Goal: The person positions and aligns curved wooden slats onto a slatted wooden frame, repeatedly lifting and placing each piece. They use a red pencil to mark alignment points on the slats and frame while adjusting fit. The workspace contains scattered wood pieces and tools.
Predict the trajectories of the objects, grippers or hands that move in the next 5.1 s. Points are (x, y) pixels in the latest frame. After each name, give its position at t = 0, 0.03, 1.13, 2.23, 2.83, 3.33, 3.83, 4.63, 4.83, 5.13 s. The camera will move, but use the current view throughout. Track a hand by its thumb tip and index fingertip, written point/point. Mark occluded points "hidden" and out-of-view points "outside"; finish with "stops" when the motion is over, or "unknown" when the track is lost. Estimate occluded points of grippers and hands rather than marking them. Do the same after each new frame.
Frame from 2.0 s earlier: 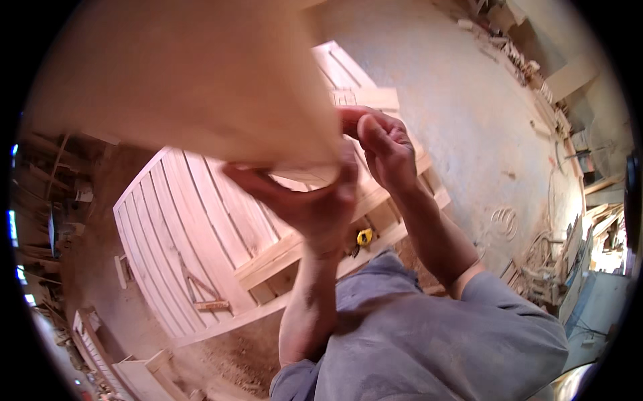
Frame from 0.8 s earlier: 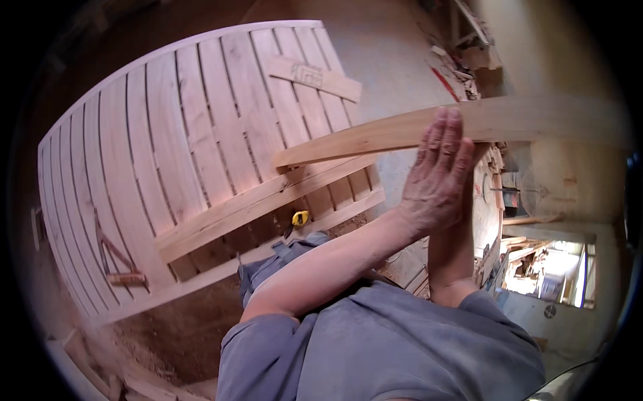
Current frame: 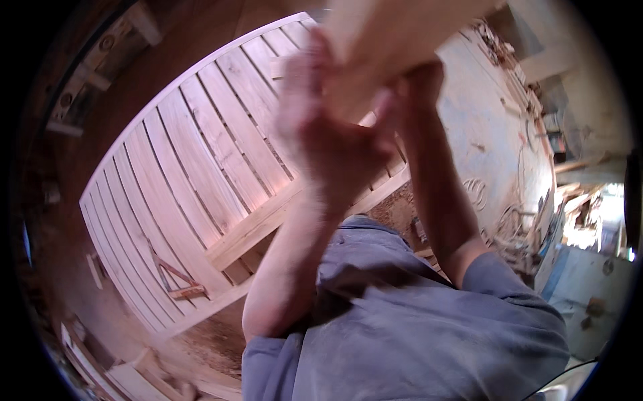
long pale wooden slat: (377, 50) (365, 46) (130, 241) (196, 294) (208, 268) (192, 289) (191, 298) (213, 261) (217, 250) (220, 239)
long pale wooden slat: hidden hidden hidden (180, 283) (194, 253) (177, 275) (169, 287) (197, 251) (203, 240) (209, 229)
red pencil: hidden hidden (284, 181) (277, 193) (277, 204) (297, 194) (290, 184) (250, 179) (247, 183) (242, 184)
left hand: (383, 84)/(311, 24) (378, 80)/(301, 24) (154, 238)/(104, 242) (197, 316)/(173, 299) (196, 327)/(163, 304) (196, 327)/(165, 306) (204, 309)/(173, 286) (196, 313)/(172, 296) (190, 308)/(174, 292) (188, 297)/(177, 283)
right hand: (417, 33)/(397, 21) (405, 32)/(387, 22) (292, 211)/(277, 180) (298, 228)/(273, 211) (299, 234)/(280, 222) (307, 216)/(290, 195) (300, 208)/(280, 186) (279, 211)/(251, 190) (268, 208)/(248, 195) (263, 199)/(249, 196)

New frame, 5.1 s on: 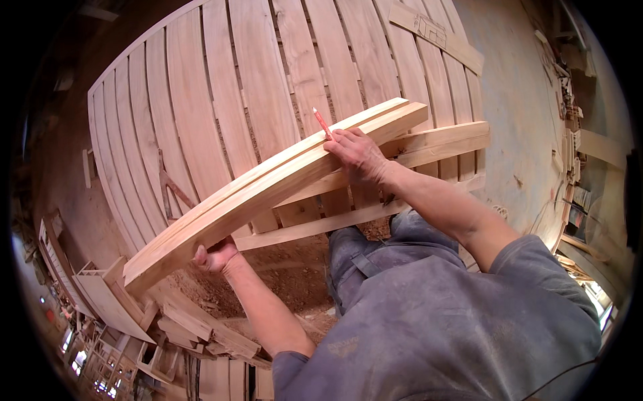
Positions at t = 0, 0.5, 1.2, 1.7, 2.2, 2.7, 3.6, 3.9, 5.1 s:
long pale wooden slat: (269, 185) (277, 161) (313, 151) (340, 140) (343, 146) (342, 130) (340, 104) (338, 98) (342, 108)
long pale wooden slat: (261, 170) (281, 141) (323, 154) (368, 127) stops
red pencil: (325, 126) (325, 104) (386, 93) (404, 92) (408, 98) (393, 88) (387, 58) (384, 52) (387, 65)
left hand: (202, 246)/(188, 222) (195, 205)/(188, 189) (228, 176)/(226, 162) (259, 154)/(255, 155) (318, 157)/(319, 125) (316, 138)/(319, 110) (308, 116)/(311, 98) (311, 107)/(306, 82) (312, 117)/(313, 94)
right hand: (342, 154)/(329, 146) (344, 134)/(334, 125) (393, 126)/(387, 117) (413, 123)/(408, 114) (413, 131)/(409, 121) (413, 118)/(400, 105) (402, 91)/(391, 81) (400, 88)/(389, 74) (401, 91)/(390, 82)

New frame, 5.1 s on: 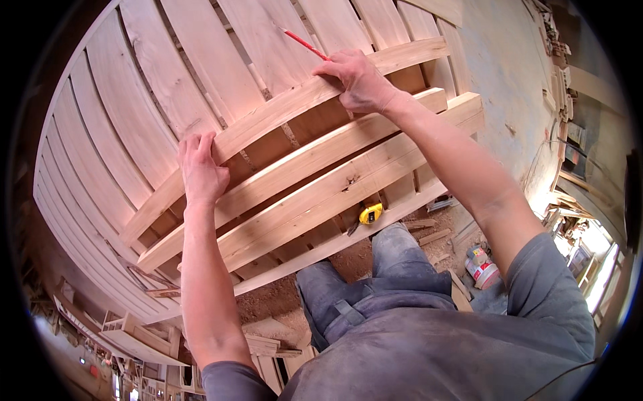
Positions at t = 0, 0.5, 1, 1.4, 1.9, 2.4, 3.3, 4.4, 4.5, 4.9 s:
long pale wooden slat: (269, 115) (275, 112) (275, 112) (275, 112) (275, 112) (275, 112) (287, 103) (316, 135) (306, 139) (298, 145)
long pale wooden slat: (286, 172) (286, 172) (303, 157) (329, 139) (342, 149) (323, 161) (327, 152) (315, 170) stops
red pencil: (306, 46) (384, 54) (448, 78) (413, 77) (399, 95) (401, 92) (393, 91) (479, 58) stops
left hand: (223, 161)/(213, 132) (265, 195)/(249, 165) (259, 200)/(253, 175) (305, 172)/(302, 141) (297, 182)/(287, 164) (298, 184)/(289, 166) (232, 151)/(229, 117) (172, 226)/(165, 228) (158, 237)/(160, 240) (152, 243)/(160, 243)
right hand: (339, 80)/(317, 72) (372, 106)/(372, 72) (416, 113)/(431, 88) (399, 114)/(404, 90) (395, 131)/(400, 109) (397, 130)/(401, 106) (393, 128)/(399, 103) (463, 62)/(471, 58) stops

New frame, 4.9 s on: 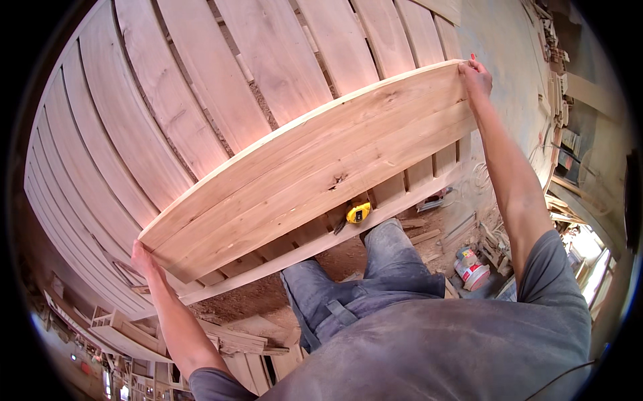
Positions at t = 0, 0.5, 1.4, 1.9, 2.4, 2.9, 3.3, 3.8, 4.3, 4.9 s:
long pale wooden slat: (286, 140) (284, 144) (283, 146) (300, 130) (301, 129) (261, 153) (262, 150) (266, 129) (279, 120) (279, 120)
red pencil: (473, 58) hidden hidden (467, 56) hidden hidden hidden hidden hidden (472, 81)
left hand: (137, 239)/(145, 238) (136, 239)/(146, 241) (141, 233)/(143, 232) (138, 246)/(135, 240) (138, 252)/(134, 245) (143, 238)/(139, 233) (140, 237)/(138, 232) (128, 232)/(134, 229) (150, 250)/(149, 246) (125, 284)/(125, 277)
right hand: (460, 64)/(467, 61) (455, 56)/(460, 64) (462, 58)/(464, 60) (464, 68)/(467, 61) (462, 65)/(460, 59) (481, 61)/(473, 55) (481, 62)/(474, 56) (469, 49)/(469, 60) (473, 76)/(472, 78) (475, 84)/(471, 81)

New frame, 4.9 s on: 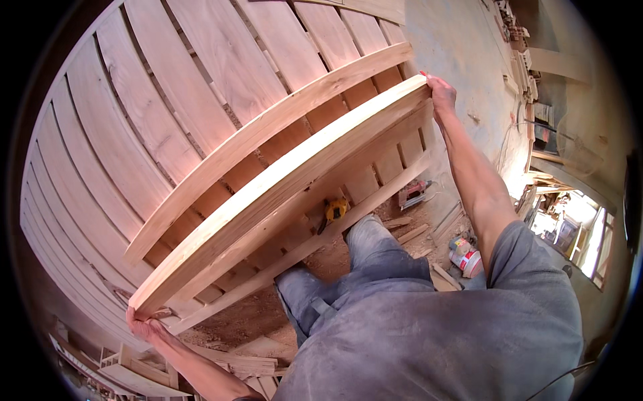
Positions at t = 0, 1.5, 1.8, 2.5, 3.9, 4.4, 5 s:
red pencil: (425, 74) (426, 161) (526, 189) (545, 214) (560, 233) (569, 215) (540, 180)
right hand: (428, 76)/(424, 74) (419, 176)/(416, 158) (521, 203)/(522, 193) (536, 227)/(541, 226) (551, 246)/(557, 240) (552, 235)/(559, 229) (525, 194)/(536, 176)

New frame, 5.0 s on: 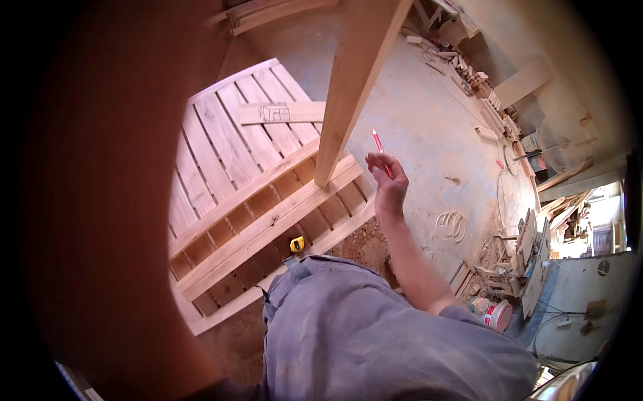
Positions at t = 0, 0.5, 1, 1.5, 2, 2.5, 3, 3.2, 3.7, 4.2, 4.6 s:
long pale wooden slat: (246, 192) (246, 192) (246, 192) (246, 192) (196, 204) (229, 209) (226, 199) (226, 196) (227, 187) (199, 194) (200, 216)
long pale wooden slat: (352, 75) (160, 178) (186, 259) (226, 247) (249, 239) stops
red pencil: (382, 153) (268, 155) (249, 181) (264, 177) (247, 165) (243, 176) (310, 131) hidden hidden hidden hidden
right hand: (374, 169)/(377, 153) (279, 194)/(270, 168) (268, 203)/(258, 195) (282, 190)/(270, 186) (263, 187)/(252, 174) (255, 199)/(247, 185) (308, 150)/(307, 137) (326, 141)/(333, 136) (317, 133)/(325, 128) (333, 128)/(335, 126) (342, 138)/(345, 140)

